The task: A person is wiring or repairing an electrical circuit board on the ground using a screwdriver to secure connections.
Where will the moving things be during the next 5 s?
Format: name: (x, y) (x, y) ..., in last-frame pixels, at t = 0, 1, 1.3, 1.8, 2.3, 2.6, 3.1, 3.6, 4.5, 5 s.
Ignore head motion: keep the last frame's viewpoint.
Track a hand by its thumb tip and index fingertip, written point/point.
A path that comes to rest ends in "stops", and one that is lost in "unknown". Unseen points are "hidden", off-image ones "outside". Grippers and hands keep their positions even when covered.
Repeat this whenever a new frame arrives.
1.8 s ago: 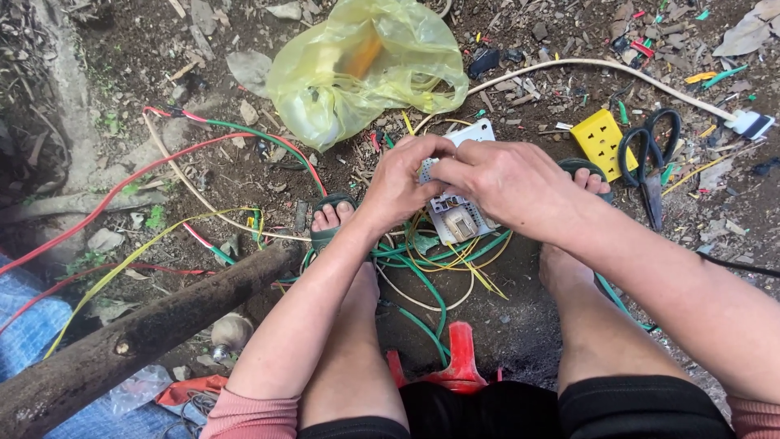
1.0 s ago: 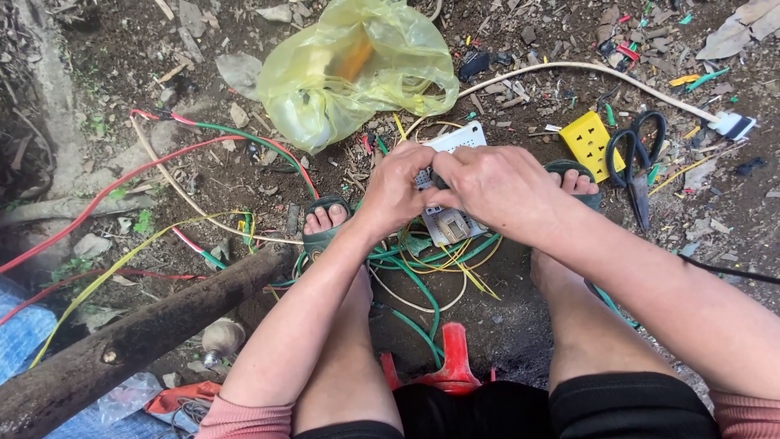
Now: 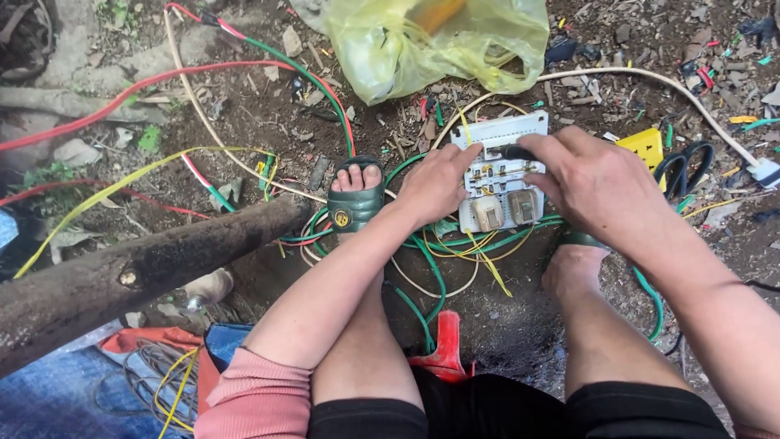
black-handled screwdriver: (514, 152) (520, 164) (524, 166) (525, 167) (521, 164) (517, 162) (513, 159) (511, 161) stops
left hand: (456, 193)/(477, 144) (460, 196)/(479, 140) (460, 197)/(478, 139) (461, 197)/(479, 139) (467, 192)/(478, 141) (467, 193)/(477, 141) (465, 191)/(477, 141) (464, 191)/(475, 141) (502, 175)/(511, 160) (504, 173)/(508, 165)
right hand: (533, 171)/(548, 158) (543, 172)/(541, 152) (541, 184)/(552, 166) (563, 195)/(538, 175) (519, 173)/(536, 160) (519, 176)/(530, 165) (518, 175)/(536, 166) (513, 175)/(531, 167) (515, 178)/(532, 158) (509, 181)/(524, 160)

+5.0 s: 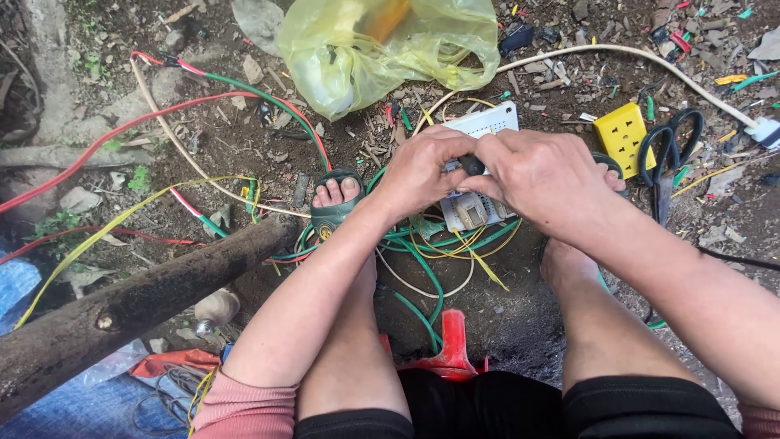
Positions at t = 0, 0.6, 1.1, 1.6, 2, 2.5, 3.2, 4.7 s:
left hand: (473, 171)/(477, 162) (472, 171)/(477, 160) (468, 172)/(475, 167) (467, 173)/(478, 164) (465, 170)/(477, 164) (462, 171)/(474, 166) (456, 181)/(457, 182) (389, 188)/(381, 185)
right hand: (471, 179)/(484, 156) (469, 178)/(483, 158) (466, 188)/(481, 160) (467, 186)/(476, 154) (470, 178)/(479, 159) (470, 173)/(470, 156) (463, 166)/(466, 163) (485, 142)/(471, 150)

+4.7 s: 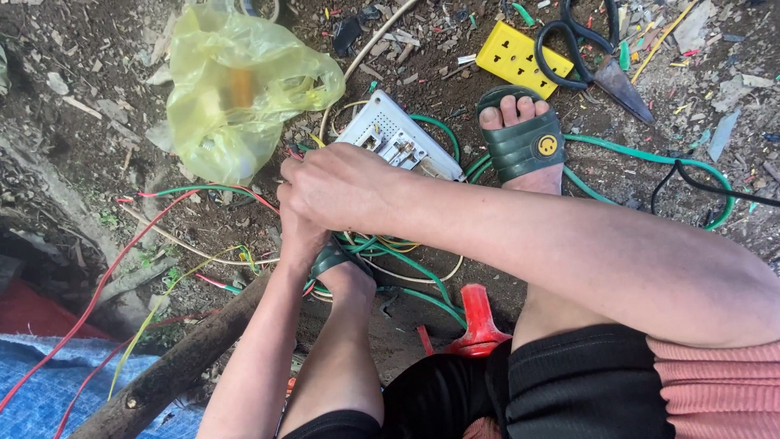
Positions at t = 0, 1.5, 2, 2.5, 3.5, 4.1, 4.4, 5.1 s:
black-handled screwdriver: hidden (276, 195) (442, 212) (442, 190) (447, 161) (430, 164) (402, 168) (397, 172)
left hand: (340, 217)/(336, 217) (325, 191)/(317, 188) (423, 329)/(407, 258) (320, 408)/(383, 368) (415, 282)/(413, 240) (407, 226)/(378, 179) stops
right hand: (304, 188)/(307, 196) (303, 179)/(298, 179) (445, 234)/(438, 216) (457, 197)/(456, 178) (470, 172)/(472, 152) (450, 175)/(445, 153) (425, 175)/(405, 155) (412, 174)/(402, 161)

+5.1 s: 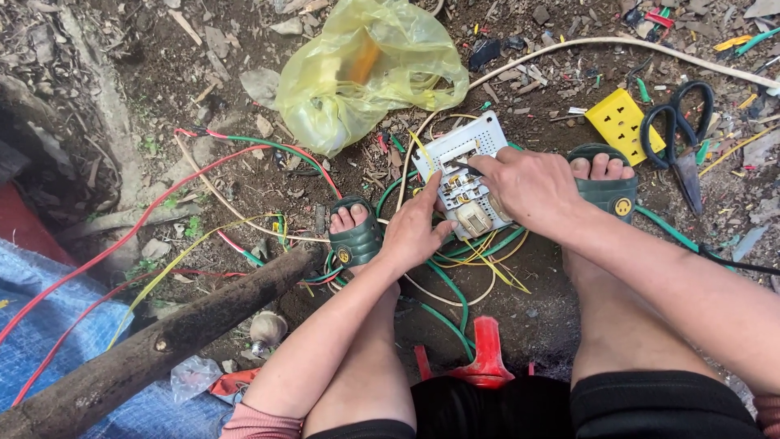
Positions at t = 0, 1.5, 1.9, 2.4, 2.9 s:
black-handled screwdriver: (472, 169) (480, 181) (479, 184) (498, 175) (506, 206)
left hand: (453, 227)/(436, 176) (448, 179)/(445, 175) (447, 179)/(447, 176) (444, 178)/(445, 178) (440, 208)/(442, 197)
right hand: (489, 174)/(478, 161) (496, 184)/(485, 173) (494, 187)/(485, 176) (517, 186)/(501, 161) (505, 214)/(489, 201)

